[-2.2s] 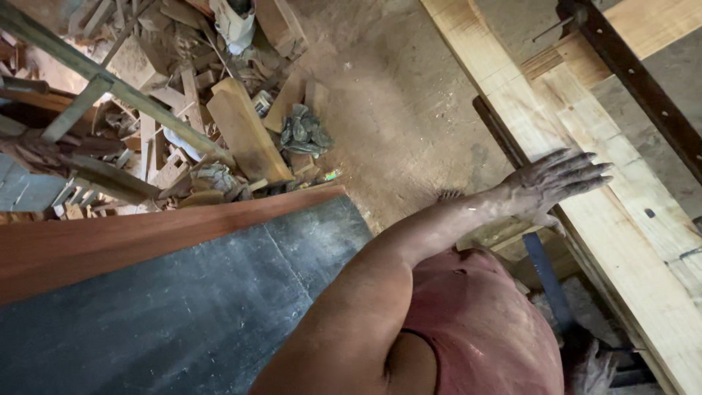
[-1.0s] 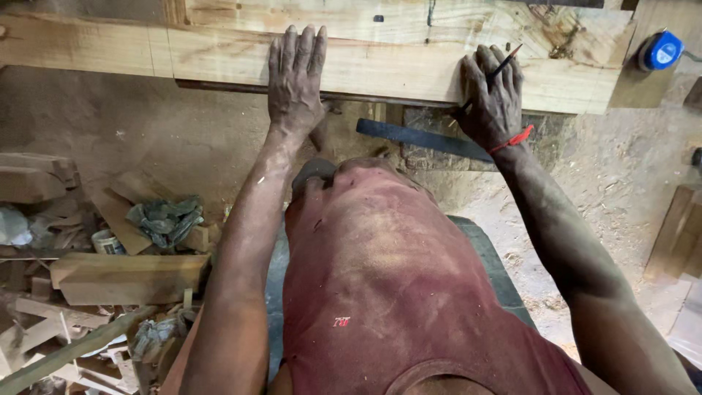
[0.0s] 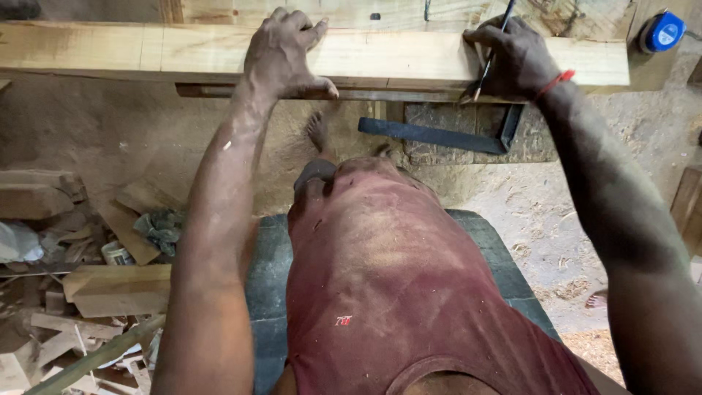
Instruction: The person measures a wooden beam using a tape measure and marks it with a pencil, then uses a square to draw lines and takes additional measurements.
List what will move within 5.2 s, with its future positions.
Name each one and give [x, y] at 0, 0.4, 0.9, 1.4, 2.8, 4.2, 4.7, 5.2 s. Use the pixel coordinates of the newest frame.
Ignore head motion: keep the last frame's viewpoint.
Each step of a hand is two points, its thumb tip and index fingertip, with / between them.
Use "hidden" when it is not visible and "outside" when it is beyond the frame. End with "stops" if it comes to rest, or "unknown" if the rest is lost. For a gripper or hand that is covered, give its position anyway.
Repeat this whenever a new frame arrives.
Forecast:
long pale wooden beam: [313, 57] [313, 49] [316, 44] [281, 38] [303, 40] [312, 37] [307, 29] [300, 32]
dark blue pencil: [495, 46] [496, 37] [504, 29] [510, 32] [514, 37] hidden [510, 23] [507, 29]
left hand: [331, 91]/[321, 25] [341, 60]/[309, 33] [347, 41]/[306, 34] [274, 28]/[260, 8] [262, 69]/[246, 7] [274, 65]/[253, 7] [266, 56]/outside [267, 57]/outside
right hand: [472, 81]/[467, 35] [476, 59]/[474, 31] [480, 55]/[488, 29] [482, 56]/[508, 32] [496, 54]/[503, 25] unknown

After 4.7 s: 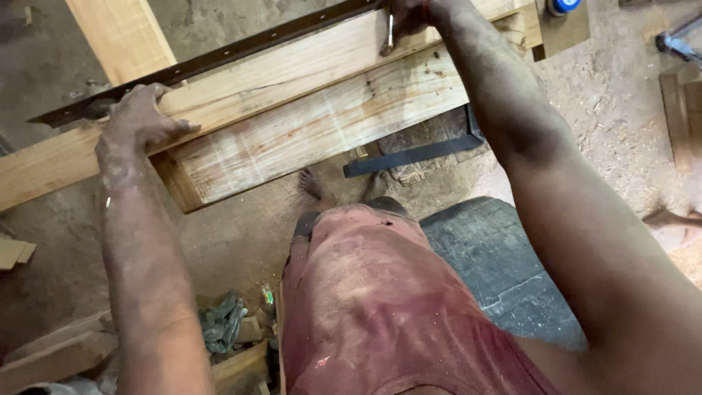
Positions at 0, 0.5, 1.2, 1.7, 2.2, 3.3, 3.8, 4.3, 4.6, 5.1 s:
long pale wooden beam: [225, 97] [223, 102] [229, 87] [221, 99] [225, 103] [217, 94] [207, 97] [208, 112] [214, 110] [215, 111]
dark blue pencil: [391, 22] [391, 27] [391, 34] [441, 61] [384, 80] [437, 39] [454, 31] [469, 23] [478, 18] [485, 13]
left hand: [200, 131]/[168, 94] [201, 132]/[166, 94] [195, 126]/[166, 99] [192, 134]/[165, 102] [194, 140]/[169, 107] [194, 127]/[172, 99] [183, 129]/[161, 87] [219, 161]/[176, 89] [225, 151]/[185, 82] [222, 158]/[189, 86]

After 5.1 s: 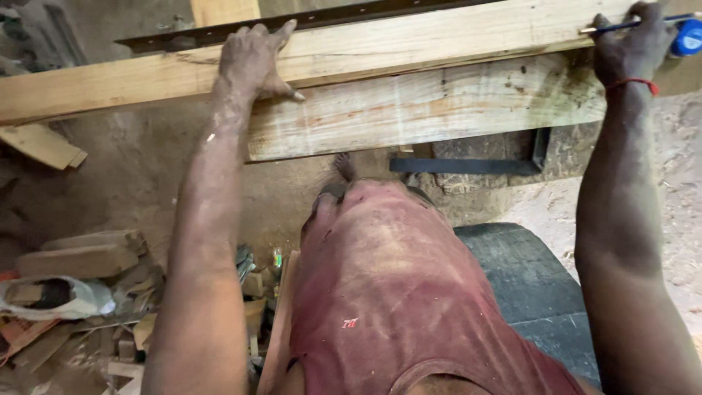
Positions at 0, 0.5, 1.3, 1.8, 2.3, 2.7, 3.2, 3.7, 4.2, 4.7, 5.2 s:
long pale wooden beam: [307, 57] [308, 57] [308, 55] [318, 56] [317, 50] [313, 51] [320, 51] [322, 51] [308, 68] [313, 77] [311, 88]
dark blue pencil: [636, 23] [638, 8] [652, 1] [643, 6] [656, 5] [641, 13] [631, 20] [626, 27] [626, 57] [624, 65] [659, 50]
left hand: [302, 108]/[290, 23] [293, 106]/[287, 29] [297, 95]/[289, 33] [298, 96]/[292, 32] [303, 101]/[293, 19] [304, 100]/[291, 18] [307, 92]/[283, 21] [311, 85]/[291, 29] [309, 89]/[288, 41] [308, 96]/[288, 58] [280, 83]/[282, 78]
right hand: [605, 31]/[633, 19] [600, 17]/[622, 11] [608, 16]/[633, 17] [609, 17]/[633, 19] [608, 13]/[646, 2] [591, 16]/outside [591, 17]/outside [583, 26]/[636, 6] [576, 57]/[669, 19] [579, 59]/[657, 31] [644, 38]/[690, 25]

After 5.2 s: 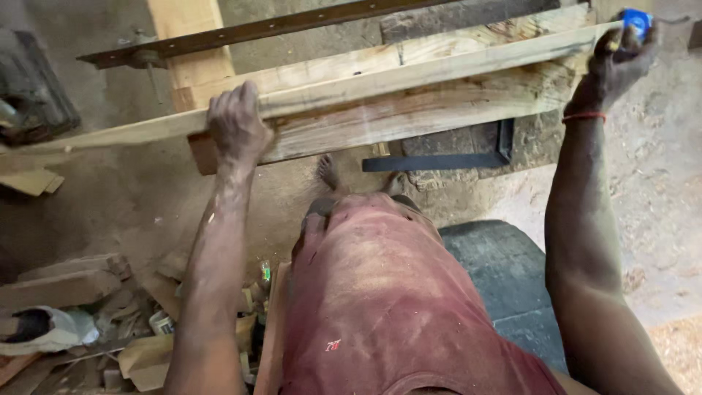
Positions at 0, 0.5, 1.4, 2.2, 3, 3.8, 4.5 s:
long pale wooden beam: [285, 104] [284, 111] [292, 111] [297, 104] [299, 109] [278, 104] [289, 102]
dark blue pencil: [625, 46] [608, 56] [583, 80] [579, 74] [578, 77] [598, 41] hidden
left hand: [253, 101]/[254, 96] [249, 127]/[256, 97] [268, 123]/[263, 96] [283, 140]/[259, 91] [261, 119]/[260, 89] [273, 117]/[262, 89] [298, 113]/[251, 100]
right hand: [610, 35]/[653, 20] [589, 35]/[604, 29] [568, 65]/[586, 59] [568, 56]/[572, 56] [566, 60]/[569, 64] [589, 32]/[593, 32] [619, 7]/[610, 11]

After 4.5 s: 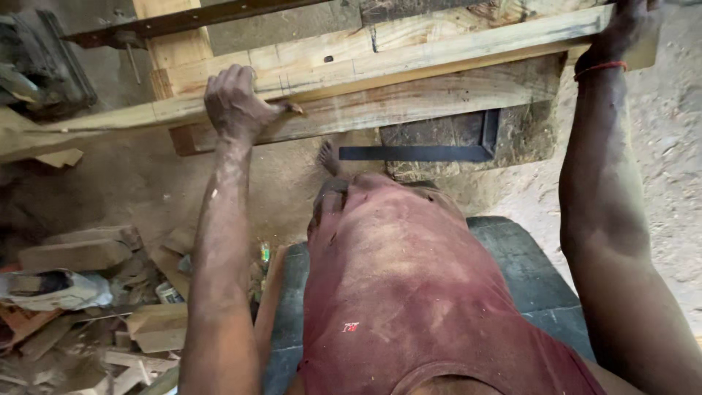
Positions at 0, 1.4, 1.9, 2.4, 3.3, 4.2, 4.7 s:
dark blue pencil: hidden hidden [447, 183] [421, 177] [426, 183] [481, 124] [486, 223]
black metal try square: [433, 154] [433, 154] [433, 154] [415, 166] [425, 184] [428, 68] [378, 83]
left hand: [299, 101]/[252, 87] [316, 105]/[288, 80] [297, 92]/[267, 68] [291, 82]/[283, 61] [297, 96]/[290, 62] [349, 99]/[355, 85] [327, 35]/[331, 42]
right hand: outside outside [431, 175]/[439, 158] [415, 176]/[413, 168] [429, 192]/[423, 181] [479, 84]/[483, 106] [482, 208]/[477, 211]

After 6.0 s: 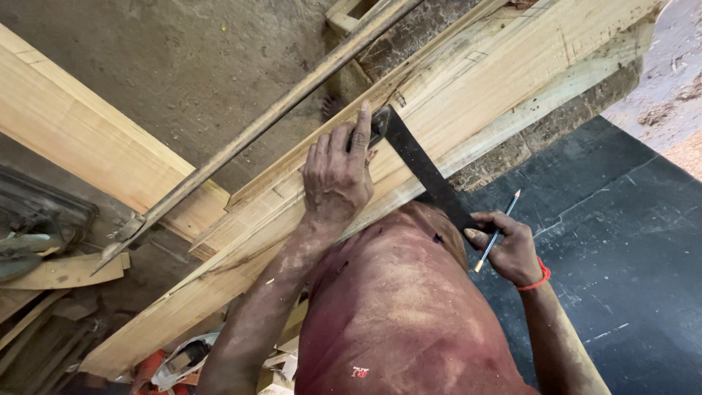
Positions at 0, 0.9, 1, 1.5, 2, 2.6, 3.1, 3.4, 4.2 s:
dark blue pencil: [497, 232] [488, 228] [490, 226] [588, 176] [560, 114] [444, 168] [455, 169] [461, 171] [460, 174]
black metal try square: [417, 159] [413, 163] [413, 163] [430, 206] [408, 136] [376, 111] [382, 110] [386, 111] [386, 116]
left hand: [365, 151]/[363, 103] [364, 155]/[359, 111] [366, 155]/[357, 114] [376, 224]/[370, 214] [401, 220]/[405, 218] [391, 195]/[392, 176] [397, 191]/[396, 176] [396, 193]/[399, 175] [400, 191]/[401, 178]
right hand: [469, 234]/[472, 219] [459, 232]/[466, 220] [460, 230]/[468, 219] [553, 167]/[548, 168] [495, 113]/[513, 78] [420, 181]/[412, 174] [422, 179]/[419, 169] [423, 182]/[424, 170] [418, 197]/[426, 173]

